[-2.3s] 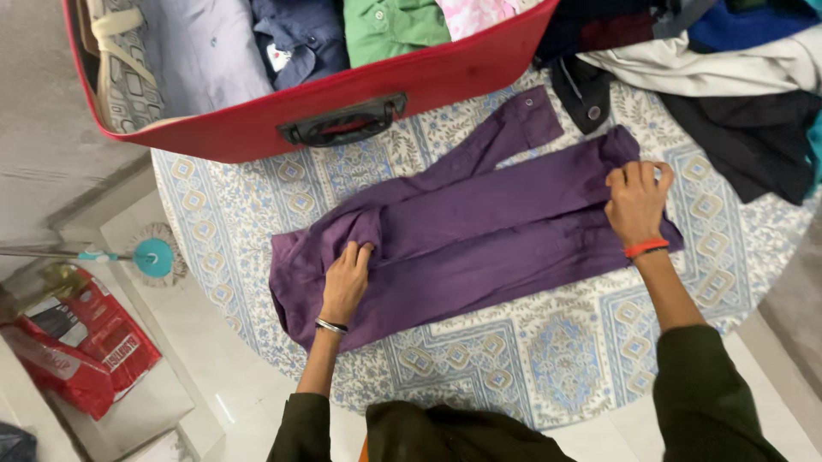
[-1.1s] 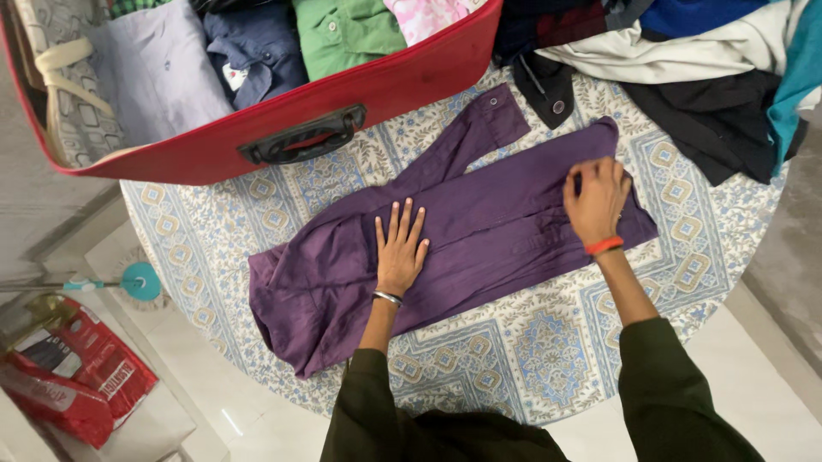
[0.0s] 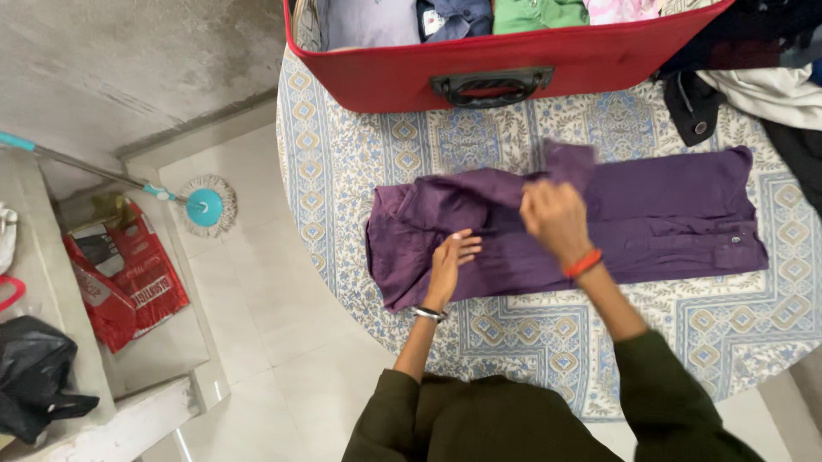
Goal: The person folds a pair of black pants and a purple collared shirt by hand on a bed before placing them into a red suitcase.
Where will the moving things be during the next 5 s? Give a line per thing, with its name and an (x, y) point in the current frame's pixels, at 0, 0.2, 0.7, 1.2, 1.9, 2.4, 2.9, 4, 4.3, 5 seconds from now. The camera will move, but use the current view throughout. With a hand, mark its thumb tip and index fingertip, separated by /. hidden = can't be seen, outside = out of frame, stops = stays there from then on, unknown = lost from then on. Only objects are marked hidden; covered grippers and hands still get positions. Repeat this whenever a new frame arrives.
purple collared shirt: (559, 231) (558, 230) (555, 220) (555, 224) (560, 226) (550, 225) (556, 223) (565, 214) (549, 223) (554, 219)
left hand: (456, 233)/(470, 228) (457, 237)/(476, 241) (437, 304)/(440, 295) (432, 299)/(429, 312) (452, 238)/(453, 183) (437, 184)/(435, 182) (416, 190)/(407, 182) (505, 209)/(494, 180) (489, 213)/(481, 182) (499, 216)/(490, 188)
right hand: (526, 199)/(530, 196) (483, 283)/(484, 270) (505, 310)/(490, 292) (526, 251)/(533, 235) (708, 206)/(713, 192) (731, 189)/(734, 179) (607, 206)/(614, 192) (506, 216)/(509, 187) (587, 200)/(597, 166) (675, 209)/(711, 189)

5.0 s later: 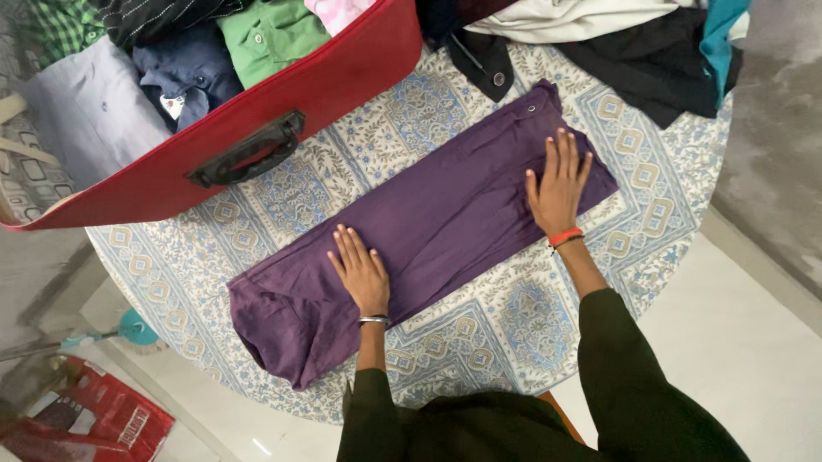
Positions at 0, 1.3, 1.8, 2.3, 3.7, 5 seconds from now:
purple collared shirt: (421, 231) (363, 264) (349, 268) (356, 277) (347, 272) (351, 279)
left hand: (372, 250)/(350, 227) (413, 230)/(433, 210) (345, 278)/(371, 251) (254, 301)/(286, 274) (300, 311)/(300, 308) (318, 296)/(293, 274)
right hand: (527, 172)/(549, 140) (445, 206)/(427, 185) (359, 280)/(339, 246) (321, 319)/(300, 289) (288, 317)/(287, 308) (364, 260)/(371, 230)

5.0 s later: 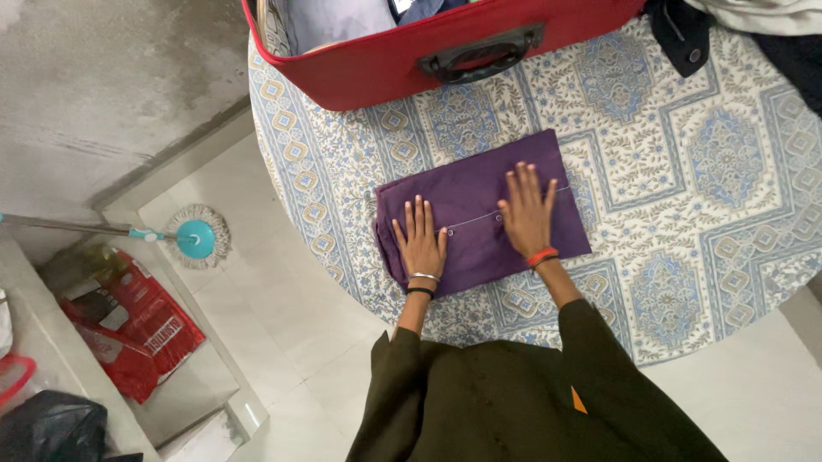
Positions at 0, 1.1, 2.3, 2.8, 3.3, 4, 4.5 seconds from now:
purple collared shirt: (482, 214) (491, 208) (453, 221) (452, 224) (455, 227) (474, 206) (465, 240)
left hand: (443, 226)/(424, 200) (535, 217)/(511, 185) (430, 261)/(406, 238) (451, 258)/(429, 225) (460, 243)/(440, 216) (384, 221)/(424, 209) (416, 240)/(416, 238)
right hand: (501, 198)/(513, 171) (541, 197)/(558, 177) (455, 243)/(461, 207) (478, 225)/(498, 198) (477, 228)/(481, 221) (477, 248)/(466, 229) (504, 259)/(530, 239)

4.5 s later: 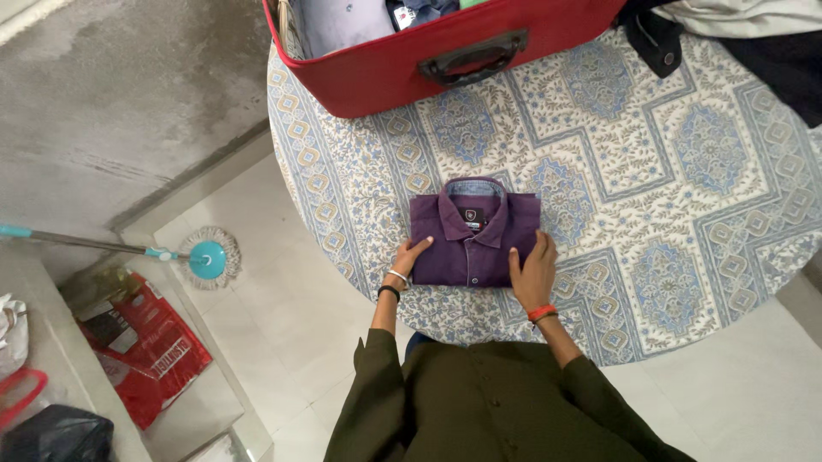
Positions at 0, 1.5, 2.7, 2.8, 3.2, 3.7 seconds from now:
purple collared shirt: (475, 237) (504, 22) (523, 20) (521, 14) (518, 34) outside
left hand: (428, 238)/(428, 239) (417, 30)/(417, 8) (480, 52)/(449, 7) (497, 51)/outside (504, 91)/(493, 19) (465, 50)/(458, 47)
right hand: (513, 252)/(538, 233) outside outside (570, 14)/outside (545, 64)/(576, 12) (507, 27)/(522, 20)

